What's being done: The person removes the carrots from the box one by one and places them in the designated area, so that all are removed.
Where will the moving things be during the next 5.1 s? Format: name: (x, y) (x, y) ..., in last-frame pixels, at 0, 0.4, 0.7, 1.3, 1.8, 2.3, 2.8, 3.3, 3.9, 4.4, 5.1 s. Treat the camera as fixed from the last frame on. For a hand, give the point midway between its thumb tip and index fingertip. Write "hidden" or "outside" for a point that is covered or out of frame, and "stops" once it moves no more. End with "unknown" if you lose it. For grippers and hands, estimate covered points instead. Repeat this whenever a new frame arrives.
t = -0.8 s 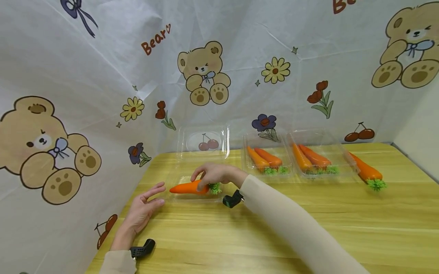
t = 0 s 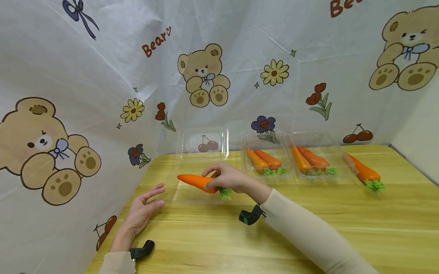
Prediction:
orange toy carrot: (201, 183) (213, 184) (218, 186) (237, 191) (257, 189) (277, 182) (302, 175) (326, 164) (355, 155) (370, 155) (377, 164)
right hand: (206, 185) (218, 186) (224, 189) (244, 193) (263, 191) (285, 184) (310, 177) (333, 169) (361, 157) (383, 155) unknown

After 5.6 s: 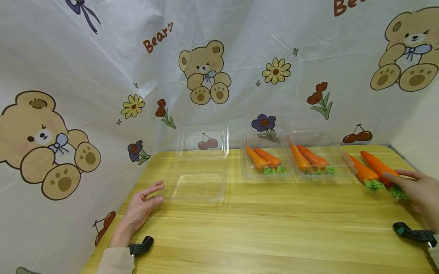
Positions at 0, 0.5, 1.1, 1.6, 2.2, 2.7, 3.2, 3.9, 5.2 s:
clear plastic clamshell box: (200, 169) (200, 169) (200, 169) (200, 169) (200, 169) (200, 169) (200, 169) (200, 169) (195, 177)
left hand: (164, 194) (164, 194) (164, 194) (164, 194) (164, 194) (163, 193) (163, 193) (162, 193) (155, 199)
right hand: (400, 174) (398, 174) (401, 168) (392, 159) (343, 157) (305, 168) (279, 180) (247, 189) (221, 191)

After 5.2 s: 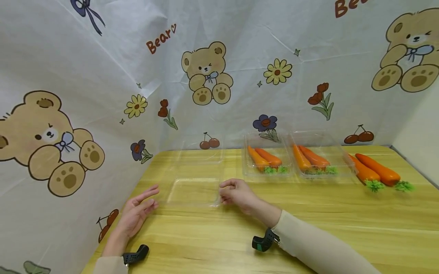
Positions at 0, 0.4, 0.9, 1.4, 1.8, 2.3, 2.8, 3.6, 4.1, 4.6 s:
clear plastic clamshell box: (196, 177) (191, 178) (182, 178) (176, 179) (170, 179) (169, 179) (165, 180) stops
left hand: (157, 197) (153, 198) (143, 199) (134, 199) (128, 199) (126, 199) (122, 195) (148, 182) (188, 179) (215, 185)
right hand: (222, 191) (216, 191) (205, 191) (196, 192) (191, 192) (189, 192) (191, 191) (215, 196) (234, 198) (248, 197)

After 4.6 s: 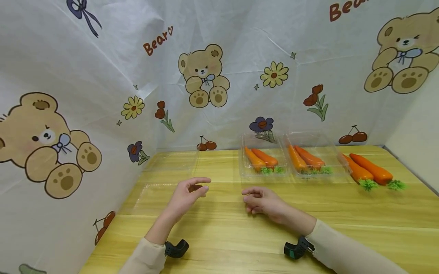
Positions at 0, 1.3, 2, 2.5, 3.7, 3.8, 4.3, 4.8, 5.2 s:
clear plastic clamshell box with two carrots: (263, 156) (263, 156) (263, 155) (261, 156) (253, 159) (252, 160) (250, 164) (249, 167) (248, 169)
left hand: (212, 185) (241, 168) (242, 158) (241, 161) (242, 174) (243, 175) (240, 175) (225, 172) (218, 173)
right hand: (246, 197) (263, 188) (266, 178) (267, 177) (260, 187) (260, 188) (260, 192) (268, 196) (274, 197)

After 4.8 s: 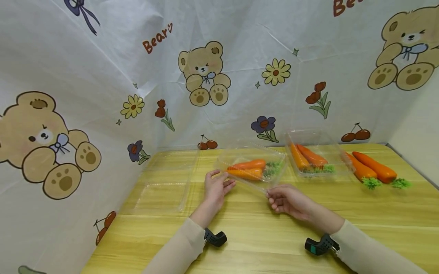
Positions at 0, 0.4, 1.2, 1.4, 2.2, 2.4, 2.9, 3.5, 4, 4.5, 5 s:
left hand: (226, 171) (219, 173) (217, 180) (217, 181) (217, 185) (217, 184) (219, 186) stops
right hand: (270, 196) (276, 197) (282, 198) (281, 197) (284, 187) (285, 188) (286, 191) (285, 189) stops

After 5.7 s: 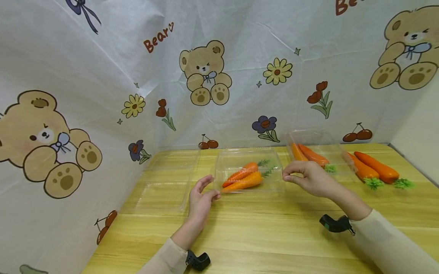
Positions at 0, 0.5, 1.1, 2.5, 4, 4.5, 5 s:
clear plastic clamshell box with two carrots: (249, 170) (249, 167) (249, 164) (248, 157) stops
right hand: (287, 180) (287, 167) (285, 147) (284, 125) (274, 137) (255, 150) (247, 162)

